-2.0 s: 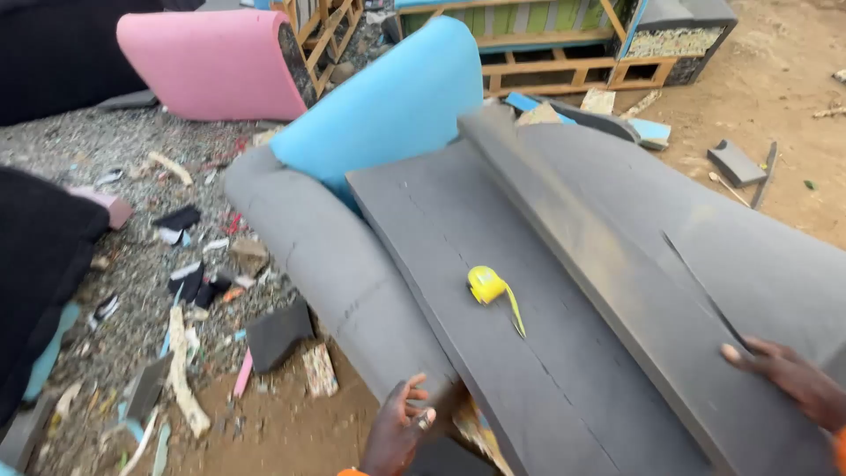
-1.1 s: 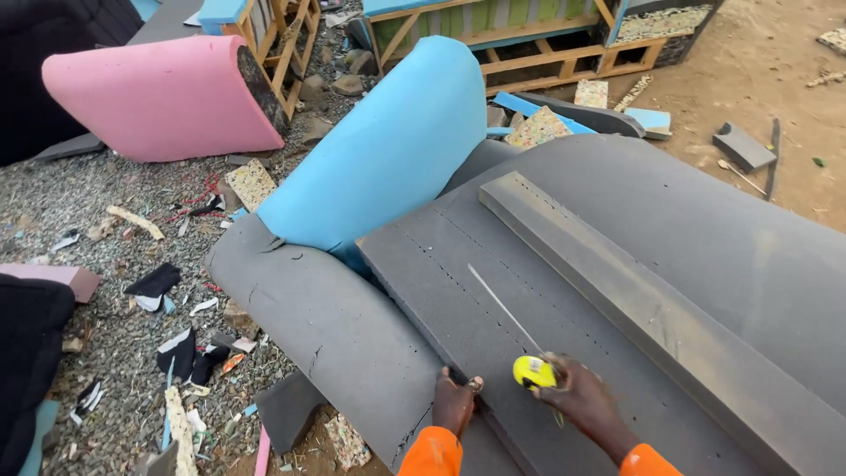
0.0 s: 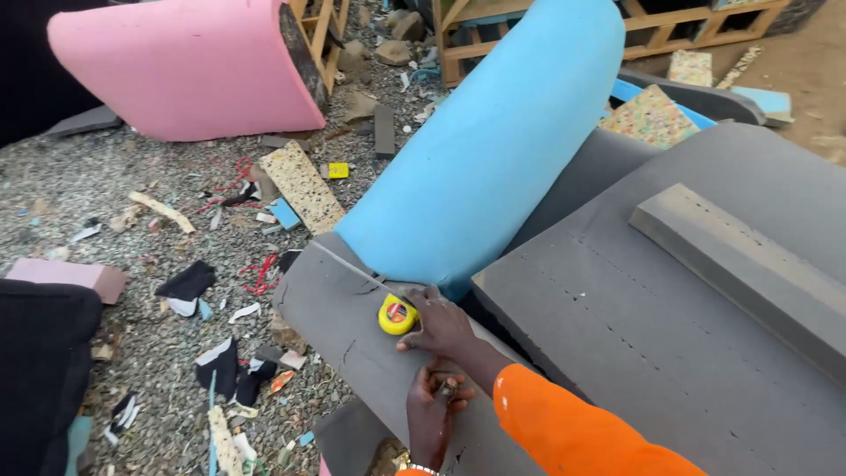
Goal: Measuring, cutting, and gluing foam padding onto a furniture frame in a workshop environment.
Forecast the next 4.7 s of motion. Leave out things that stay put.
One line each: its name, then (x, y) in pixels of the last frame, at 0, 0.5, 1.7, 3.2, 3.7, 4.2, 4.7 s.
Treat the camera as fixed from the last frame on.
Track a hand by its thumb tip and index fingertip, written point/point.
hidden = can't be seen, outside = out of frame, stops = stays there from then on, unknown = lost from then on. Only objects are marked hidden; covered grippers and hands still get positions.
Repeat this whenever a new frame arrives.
long thin knife blade: (354, 268) (565, 278) (568, 226) (622, 300) (690, 399) (769, 468) (754, 433)
grey foam strip: hidden hidden (609, 364) (643, 371) (648, 388) (683, 413) outside
left hand: (450, 372)/(449, 360) (538, 304)/(483, 316) (558, 292)/(521, 279) (570, 286)/(532, 273) (562, 298)/(530, 285) (593, 285)/(551, 273) outside/(689, 459)
right hand: (396, 345)/(405, 291) (610, 313)/(598, 306) (616, 272)/(605, 266) (650, 334)/(644, 321) (754, 459)/(736, 438) outside outside/(779, 447)

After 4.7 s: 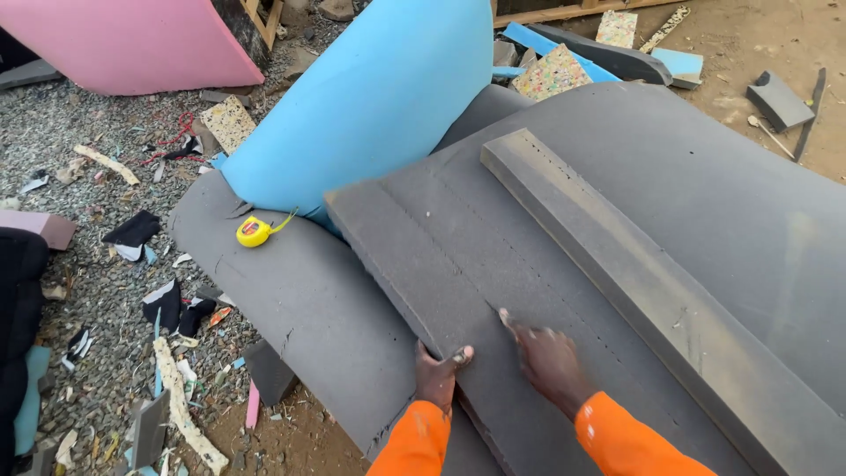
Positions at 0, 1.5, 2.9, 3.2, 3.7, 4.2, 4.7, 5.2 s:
long thin knife blade: (492, 308) (606, 448) outside outside outside outside outside outside
grey foam strip: (463, 337) (482, 319) (526, 400) (533, 398) (524, 408) (506, 422) (507, 416) outside
left hand: (469, 346)/(435, 324) (486, 384)/(424, 348) outside/(551, 468) outside/(552, 470) outside outside outside outside
right hand: (526, 348)/(508, 318) outside outside outside outside outside outside outside

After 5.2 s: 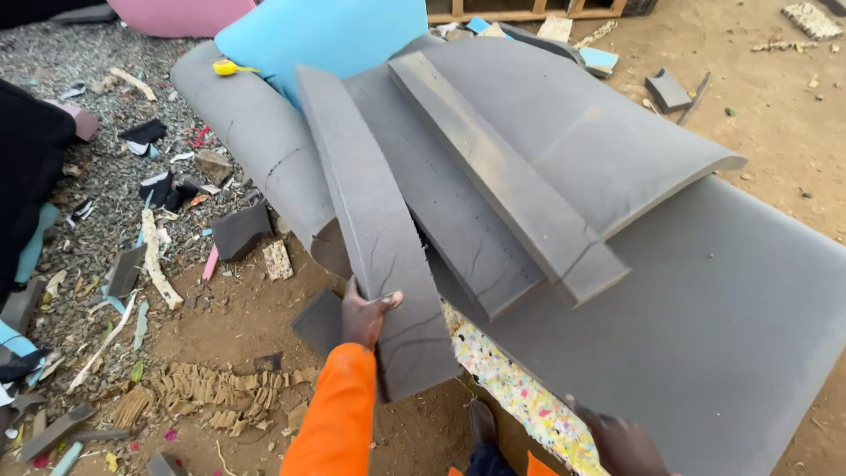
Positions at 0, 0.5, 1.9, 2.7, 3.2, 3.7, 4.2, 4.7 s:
long thin knife blade: (528, 267) (547, 194) (393, 119) (351, 75) (338, 58) (376, 101) (403, 139) (431, 188)
grey foam strip: (377, 218) (452, 184) (552, 181) stops
grey foam strip with ragged edge: hidden hidden hidden (367, 129) (355, 110) (363, 112) (362, 113) (363, 123)
left hand: (399, 294)/(372, 267) (489, 274)/(441, 238) (360, 131)/(345, 137) (348, 98)/(340, 106) (338, 82)/(329, 87) (337, 89)/(330, 93) (332, 81)/(326, 87) (329, 79)/(324, 86)
right hand: (619, 441)/(569, 397) (550, 262)/(543, 249) (414, 140)/(418, 147) (367, 96)/(372, 102) (358, 79)/(364, 84) (384, 112)/(393, 121) (412, 151)/(422, 156) (439, 201)/(445, 209)

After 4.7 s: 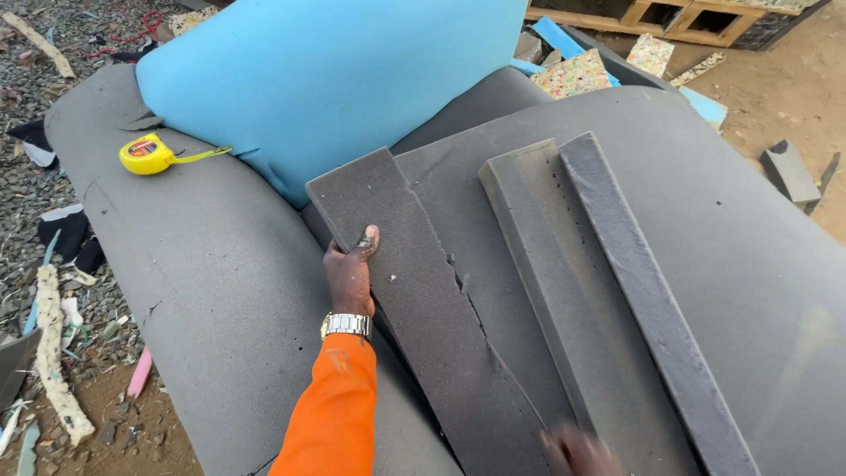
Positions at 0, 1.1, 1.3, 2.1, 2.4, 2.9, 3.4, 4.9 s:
long thin knife blade: (518, 390) outside (591, 450) (547, 402) outside outside outside outside
grey foam strip with ragged edge: (436, 331) (506, 412) (512, 410) (482, 392) (489, 411) (503, 428) outside outside
left hand: (375, 229)/(359, 222) (491, 401)/(461, 372) (492, 388)/(460, 359) (470, 395)/(443, 378) (467, 401)/(449, 377) (468, 397)/(453, 380) outside outside
right hand: (538, 433)/(548, 451) outside outside (562, 421)/(567, 438) outside outside outside outside

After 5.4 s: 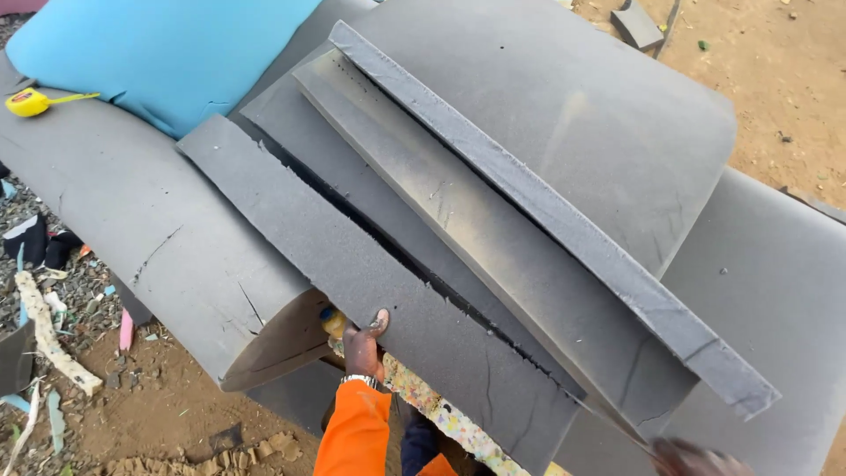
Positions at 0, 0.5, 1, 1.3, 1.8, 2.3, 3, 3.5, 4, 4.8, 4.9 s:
long thin knife blade: (619, 426) (571, 402) outside (591, 440) (587, 369) (585, 325) (573, 208) (592, 230) (562, 226) (519, 219) (519, 219)
grey foam strip with ragged edge: (383, 291) (392, 293) (394, 303) (369, 298) (420, 326) (463, 269) (392, 115) (437, 205) (366, 253) stops
yellow glue bottle: (336, 325) (336, 325) (336, 325) (336, 325) (336, 325) (336, 325) (336, 325) (336, 325) (336, 325) (356, 363) (369, 378)
left hand: (384, 312)/(369, 301) (500, 405)/(467, 386) (464, 449)/(448, 416) outside/(383, 462) outside/(446, 444) (341, 207)/(306, 204) (280, 37)/(264, 27) (387, 305)/(379, 293) (352, 365)/(317, 357) (362, 369)/(346, 351) (372, 381)/(364, 365)
right hand: (654, 451)/(649, 448) (608, 431)/(612, 429) outside outside unknown

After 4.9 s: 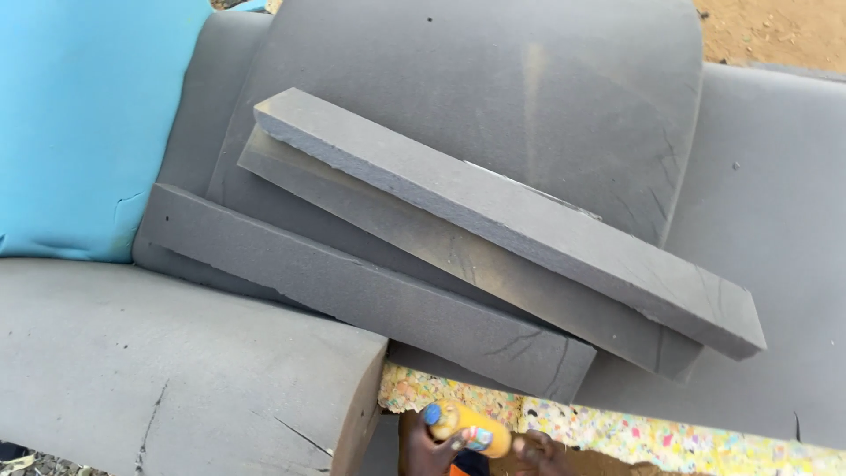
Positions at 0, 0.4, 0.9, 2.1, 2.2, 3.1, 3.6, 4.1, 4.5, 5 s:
yellow glue bottle: (469, 430) outside outside outside outside (757, 452) (805, 458) (822, 458) (794, 451) (802, 457)
left hand: (470, 428)/(448, 411) outside/(630, 456) outside (726, 406)/(796, 362) (727, 407)/(797, 362) (755, 394)/outside (775, 405)/outside (835, 424)/outside outside (780, 405)/outside
right hand: (540, 447)/(531, 434) outside outside outside outside (761, 463)/(746, 460) (806, 458)/(799, 458) (824, 457)/(815, 452) (790, 444)/(789, 447) (803, 460)/(797, 460)

